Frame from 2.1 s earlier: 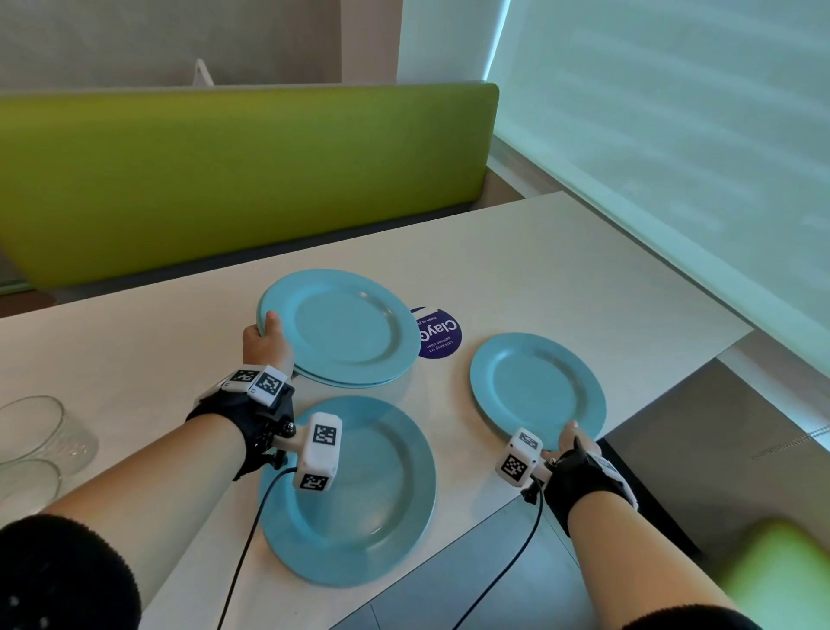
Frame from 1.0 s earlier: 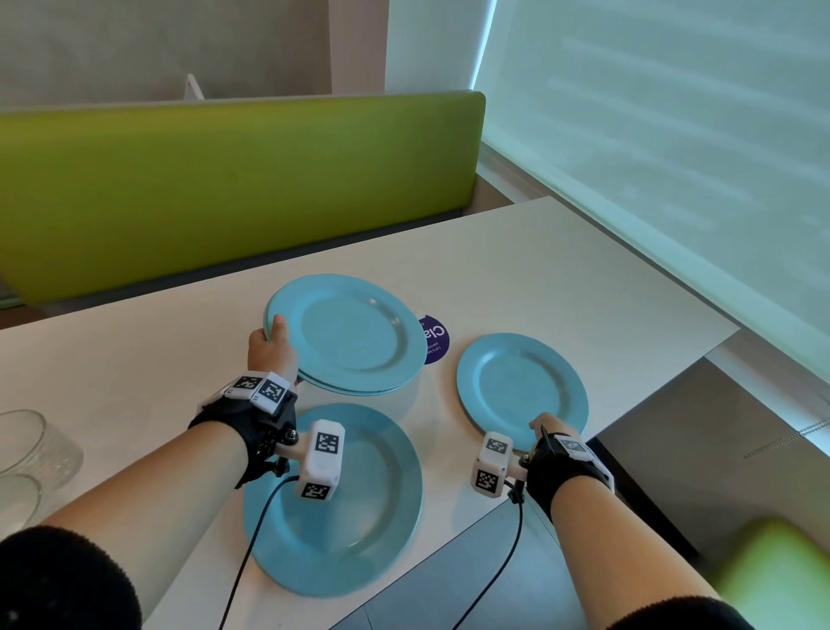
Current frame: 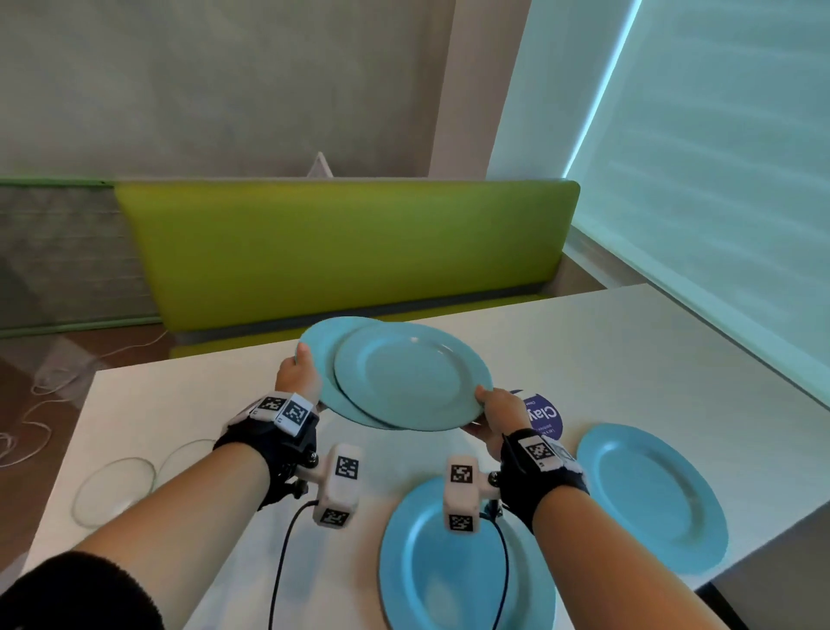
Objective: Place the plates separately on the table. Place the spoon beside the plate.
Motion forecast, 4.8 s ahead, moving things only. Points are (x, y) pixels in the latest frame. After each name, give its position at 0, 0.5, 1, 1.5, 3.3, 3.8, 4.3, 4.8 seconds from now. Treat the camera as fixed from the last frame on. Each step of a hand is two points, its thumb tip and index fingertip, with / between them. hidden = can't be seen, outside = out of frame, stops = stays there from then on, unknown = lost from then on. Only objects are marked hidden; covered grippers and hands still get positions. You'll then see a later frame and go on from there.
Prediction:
light blue plate: (412, 375) (419, 369) (399, 375) stops
light blue plate: (353, 370) (264, 341) (264, 346) (266, 347) (535, 347) stops
left hand: (298, 339)/(312, 358) (198, 328)/(191, 345) (198, 337)/(200, 351) (200, 334)/(201, 350) (377, 321)/(380, 329) (384, 324)/(387, 330) (377, 343)/(379, 348) (353, 457)/(356, 467)
right hand: (474, 392)/(470, 391) (457, 385)/(456, 384) (430, 390)/(432, 395) (414, 387)/(421, 395) (555, 364)/(548, 376) (548, 362)/(548, 369) (544, 369)/(544, 372) (487, 433)/(490, 423)

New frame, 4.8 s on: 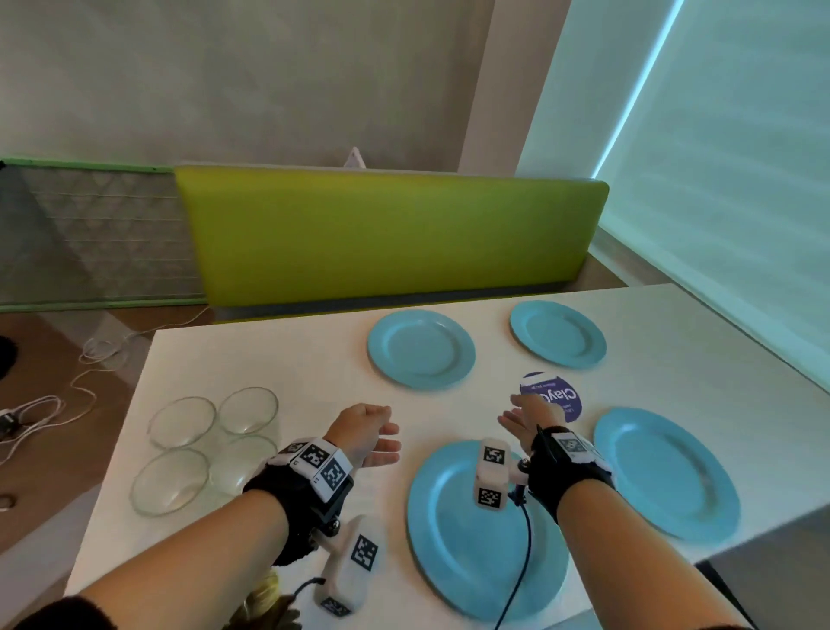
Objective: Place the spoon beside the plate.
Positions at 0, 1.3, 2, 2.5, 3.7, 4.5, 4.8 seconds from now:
bunch of gold cutlery: hidden (217, 587) (225, 558) (306, 540) (488, 444) (473, 452) (474, 454)
gold spoon: hidden hidden hidden hidden (567, 449) (570, 497) (567, 495)
left hand: (388, 410)/(391, 418) (172, 619)/(193, 561) (193, 579)/(206, 555) (311, 551)/(314, 555) (488, 452)/(499, 448) (473, 457)/(476, 449) (474, 458)/(475, 451)
right hand: (511, 403)/(514, 397) (344, 598)/(336, 607) (354, 589)/(345, 600) (315, 541)/(313, 547) (554, 451)/(557, 461) (564, 497)/(562, 493) (563, 493)/(563, 500)

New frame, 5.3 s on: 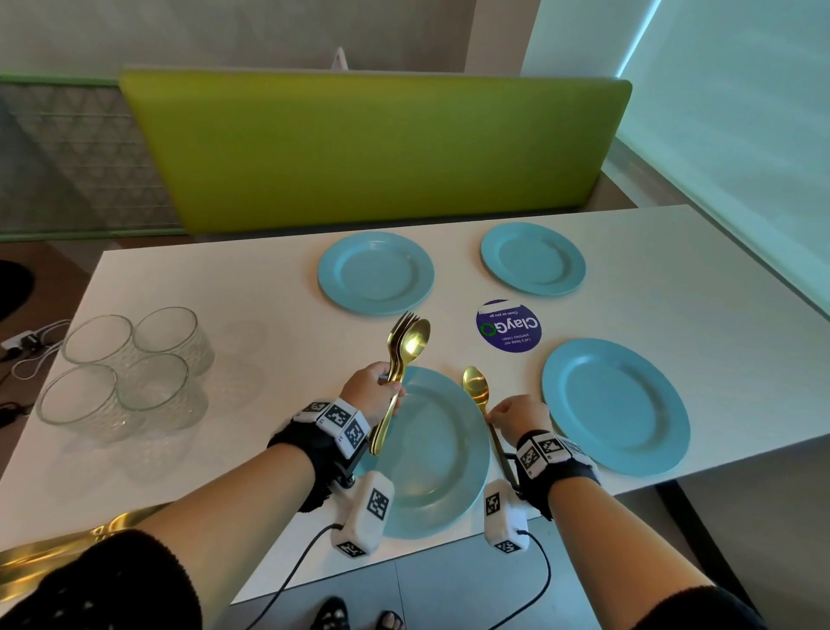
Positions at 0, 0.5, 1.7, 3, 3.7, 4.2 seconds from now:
bunch of gold cutlery: (396, 378) (432, 368) (508, 310) (520, 313) stops
left hand: (394, 380)/(402, 372) (435, 376)/(440, 374) (517, 318)/(511, 312) (526, 321)/(525, 313) stops
right hand: (491, 414)/(493, 420) (461, 363)/(465, 384) (671, 364)/(674, 371) (661, 373)/(674, 384) (645, 388)/(665, 384) (650, 387)/(666, 383)

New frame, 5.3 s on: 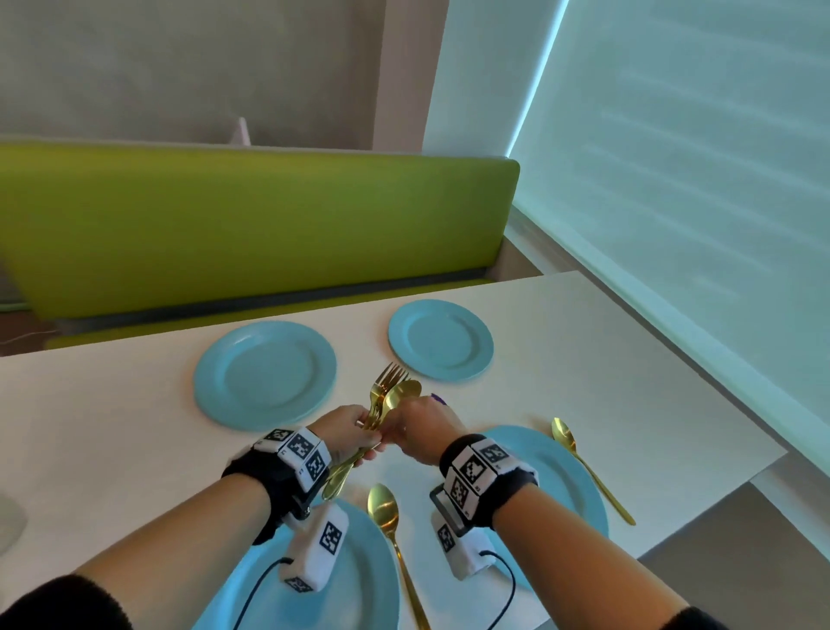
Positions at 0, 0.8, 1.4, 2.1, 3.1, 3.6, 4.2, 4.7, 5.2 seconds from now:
bunch of gold cutlery: (371, 420) (323, 356) (333, 351) (327, 354) (340, 375) (284, 436) (278, 420) (273, 387) (200, 359)
gold spoon: hidden (467, 324) (494, 331) (487, 325) (493, 334) stops
gold spoon: hidden hidden hidden hidden hidden hidden hidden (261, 388) (333, 340)
left hand: (376, 435)/(380, 433) (327, 361)/(329, 364) (330, 352)/(339, 355) (326, 358)/(333, 357) (335, 378)/(347, 379) (281, 449)/(294, 447) (282, 433)/(289, 422) (285, 395)/(278, 390) (209, 366)/(214, 361)
right hand: (386, 429)/(374, 432) (471, 320)/(473, 325) (501, 339)/(505, 347) (496, 341)/(500, 345) (361, 372)/(357, 370) (294, 432)/(292, 432) (286, 431)/(290, 426) (291, 398)/(287, 400) (347, 352)/(363, 358)

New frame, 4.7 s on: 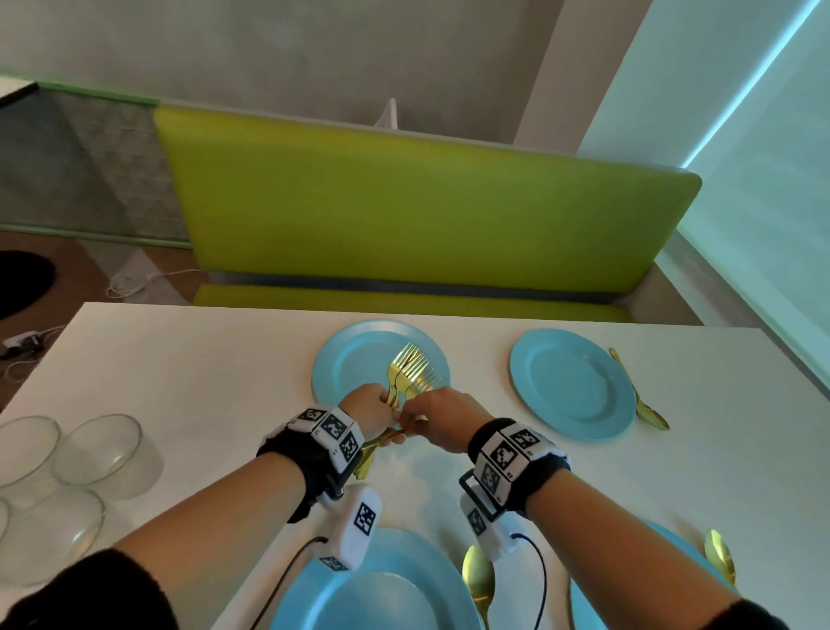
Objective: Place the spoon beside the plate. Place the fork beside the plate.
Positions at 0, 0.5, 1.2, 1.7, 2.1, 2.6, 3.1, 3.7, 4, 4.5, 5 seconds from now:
bunch of gold cutlery: (392, 405) (327, 355) (329, 364) (333, 367) (340, 371) (361, 383) (336, 373) (335, 372) (337, 373) (339, 379) (330, 387)
gold spoon: (396, 430) (468, 380) (456, 379) stops
gold fork: hidden hidden hidden hidden hidden hidden (476, 375) (493, 384) (497, 378) stops
left hand: (401, 417)/(396, 411) (334, 363)/(340, 361) (337, 369)/(340, 363) (340, 372)/(344, 367) (342, 377)/(350, 371) (370, 394)/(373, 390) (341, 376)/(347, 376) (343, 373)/(348, 374) (345, 374)/(350, 375) (347, 380)/(351, 381) (332, 390)/(336, 400)
right hand: (408, 423)/(401, 422) (466, 378)/(480, 386) (458, 382)/(467, 382) (451, 378)/(458, 375) (445, 358)/(450, 364) (380, 386)/(370, 392) (479, 375)/(480, 379) (498, 391)/(505, 400) (502, 390)/(511, 393) (502, 384)/(521, 395) (449, 372)/(457, 379)

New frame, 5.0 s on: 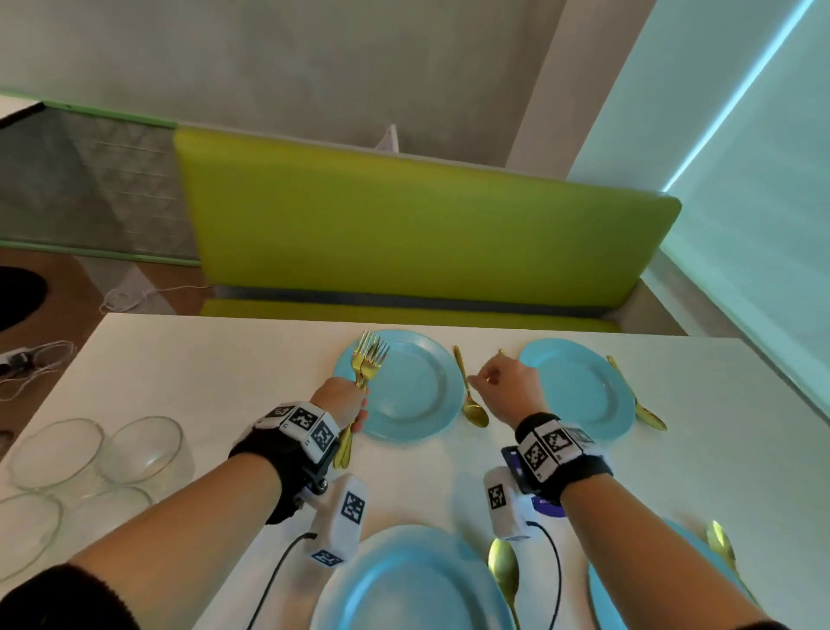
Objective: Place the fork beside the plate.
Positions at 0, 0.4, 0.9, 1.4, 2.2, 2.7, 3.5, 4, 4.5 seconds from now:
bunch of gold cutlery: (358, 390) (250, 457) (198, 432) (170, 357) (194, 347) (199, 353) (279, 453) (368, 561) (396, 569)
gold fork: hidden hidden (244, 475) (336, 405) (322, 392) (333, 389) (328, 378) stops
left hand: (359, 393)/(366, 401) (262, 482)/(261, 494) (202, 438)/(209, 447) (183, 354)/(184, 362) (195, 349)/(207, 344) (199, 358)/(211, 351) (286, 473)/(284, 465) (368, 586)/(381, 577) (405, 580)/(411, 577)
right hand: (469, 376)/(477, 382) (267, 470)/(263, 454) (253, 468)/(252, 465) (328, 401)/(340, 402) (325, 396)/(330, 398) (327, 395)/(344, 395) (288, 451)/(281, 480) (490, 629)/outside outside

